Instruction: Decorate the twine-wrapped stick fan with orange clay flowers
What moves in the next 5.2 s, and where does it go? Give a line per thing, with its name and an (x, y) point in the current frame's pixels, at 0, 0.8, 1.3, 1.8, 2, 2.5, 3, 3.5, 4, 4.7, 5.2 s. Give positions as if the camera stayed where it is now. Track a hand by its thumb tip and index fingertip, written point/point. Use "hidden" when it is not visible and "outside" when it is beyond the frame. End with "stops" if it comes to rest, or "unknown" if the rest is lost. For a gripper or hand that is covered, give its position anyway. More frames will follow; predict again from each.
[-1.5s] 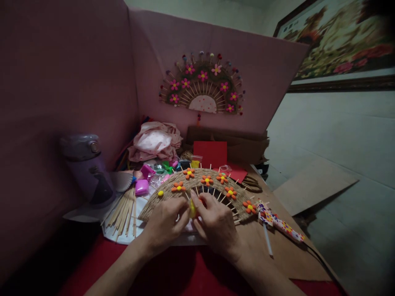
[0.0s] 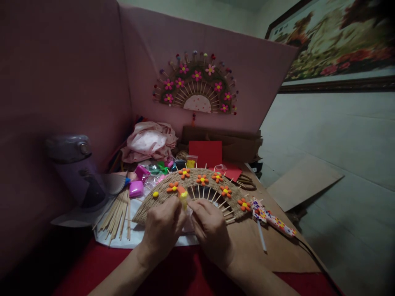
clear bag of orange and yellow clay: (184, 198) (185, 201) (182, 204) (181, 205) (182, 205) (182, 207) (181, 206) (180, 206) (182, 208) (181, 209) (180, 206)
left hand: (181, 208)/(179, 218) (176, 194)/(174, 183) (180, 198)/(181, 195) (181, 198)/(180, 195) (181, 198)/(180, 196) (180, 198)/(179, 195) (180, 198)/(179, 195) (179, 197)/(177, 193) (180, 199)/(179, 196) (180, 199)/(179, 197) (177, 196)/(175, 194)
right hand: (192, 212)/(184, 206) (195, 199)/(191, 203) (193, 207)/(189, 197) (193, 207)/(190, 205) (192, 208)/(186, 200) (191, 211)/(192, 216) (191, 210)/(185, 204) (191, 214)/(185, 201) (192, 219)/(191, 217) (192, 218)/(187, 220) (192, 213)/(181, 205)

